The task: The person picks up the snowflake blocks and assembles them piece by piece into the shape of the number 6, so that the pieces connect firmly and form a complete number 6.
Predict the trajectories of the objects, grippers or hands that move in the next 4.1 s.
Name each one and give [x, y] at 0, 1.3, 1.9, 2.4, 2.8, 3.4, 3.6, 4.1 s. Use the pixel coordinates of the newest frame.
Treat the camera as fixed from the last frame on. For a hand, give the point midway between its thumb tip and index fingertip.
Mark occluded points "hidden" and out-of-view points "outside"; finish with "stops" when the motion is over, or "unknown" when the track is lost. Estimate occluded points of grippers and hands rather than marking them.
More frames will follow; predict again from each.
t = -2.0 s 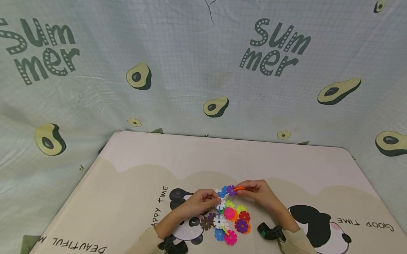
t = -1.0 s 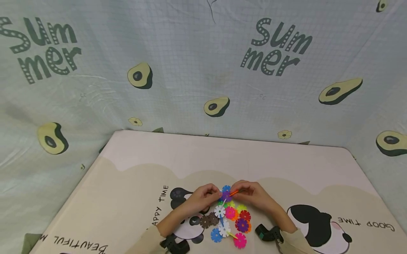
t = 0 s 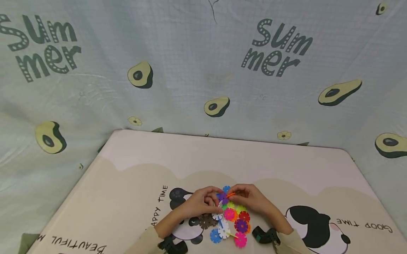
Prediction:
blue snowflake block: [226, 190] [232, 192] [237, 188] [236, 191] stops
right hand: [226, 196] [230, 190] [235, 185] [234, 189] [234, 191] stops

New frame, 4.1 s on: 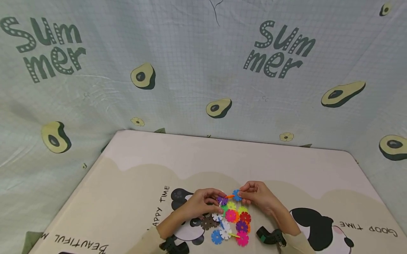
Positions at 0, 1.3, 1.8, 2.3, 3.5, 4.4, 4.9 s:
chain of linked snowflake blocks: [225, 222] [224, 220] [222, 223] [217, 231] [219, 232] stops
blue snowflake block: [237, 195] [232, 193] [230, 195] [222, 203] stops
red snowflake block: [245, 217] [244, 213] [240, 198] [233, 202] [231, 200] stops
right hand: [236, 194] [242, 211] [240, 200] [234, 204] [229, 201] [228, 200] [226, 201]

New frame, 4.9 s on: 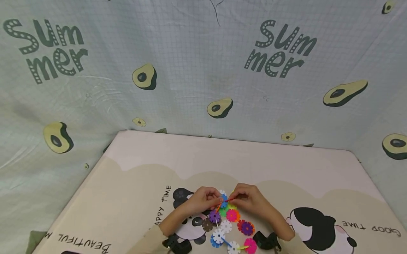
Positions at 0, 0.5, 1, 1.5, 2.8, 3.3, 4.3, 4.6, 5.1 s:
neon yellow snowflake block: [238, 201] [238, 201] [237, 199] [240, 201] [237, 200] [235, 196] [230, 198] [230, 197] [229, 201]
left hand: [220, 201] [221, 199] [220, 198] [220, 200] [219, 200] [220, 198] [218, 195] stops
right hand: [228, 201] [233, 193] [233, 197] [236, 195] [233, 194] [235, 190] [244, 228] [246, 229] [234, 216]

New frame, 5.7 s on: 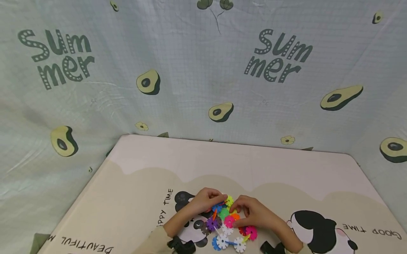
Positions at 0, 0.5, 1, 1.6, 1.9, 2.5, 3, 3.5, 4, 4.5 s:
pink snowflake block: [230, 222] [233, 214] [235, 201] stops
right hand: [229, 218] [234, 213] [233, 202] [230, 201] [228, 202] [227, 202] [227, 201] [227, 201] [227, 202] [229, 204]

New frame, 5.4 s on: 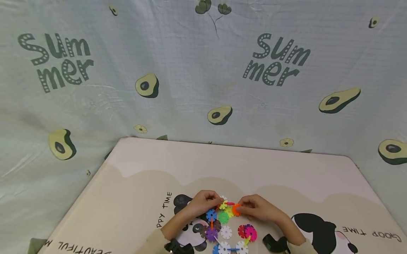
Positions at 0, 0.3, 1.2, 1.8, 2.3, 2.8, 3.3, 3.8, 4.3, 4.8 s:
chain of linked snowflake blocks: [218, 241] [217, 241] [218, 241] [217, 241] [220, 241] [221, 240] [224, 233] [227, 232] [229, 238] [230, 239]
blue snowflake block: [212, 215] [211, 215] [212, 215] [211, 216] [212, 214] [213, 214] [215, 216] [215, 218] [215, 226] [216, 228]
red snowflake block: [218, 209] [217, 208] [217, 208] [216, 209] [218, 207] [218, 207] [217, 207] [215, 210] [215, 217] [215, 219]
neon yellow snowflake block: [223, 205] [223, 204] [223, 204] [222, 205] [223, 202] [223, 202] [221, 200] [215, 202] [214, 207] [214, 209]
pink snowflake block: [231, 204] [230, 203] [230, 204] [229, 204] [230, 202] [229, 200] [227, 197] [220, 196] [219, 201] [220, 202]
orange snowflake block: [237, 210] [239, 207] [239, 203] [235, 203] [236, 202] [235, 200] [233, 194] [225, 191] [224, 195] [224, 197]
purple snowflake block: [247, 229] [247, 229] [247, 229] [247, 229] [247, 229] [248, 232] [248, 213] [246, 205] hidden hidden
left hand: [220, 202] [219, 202] [220, 202] [219, 204] [219, 201] [219, 200] [219, 200] [218, 193] [219, 196] [220, 197]
right hand: [234, 210] [238, 209] [236, 206] [232, 206] [240, 220] [249, 239] [246, 216] [242, 203] [227, 211] [229, 207]

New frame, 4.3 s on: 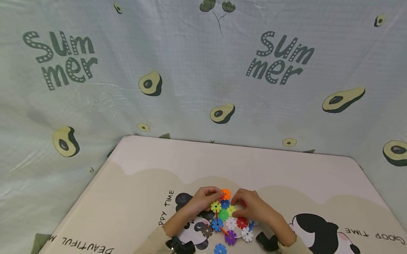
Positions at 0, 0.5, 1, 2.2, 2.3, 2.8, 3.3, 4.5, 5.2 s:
neon yellow snowflake block: [231, 210] [233, 207] [235, 194] [233, 197] stops
white snowflake block: [231, 223] [231, 223] [231, 223] [231, 223] [231, 223] [231, 223] [234, 220] [248, 194] hidden
right hand: [229, 210] [231, 206] [233, 196] [227, 199] [228, 199] [231, 215] [230, 220] [244, 191] [252, 201]

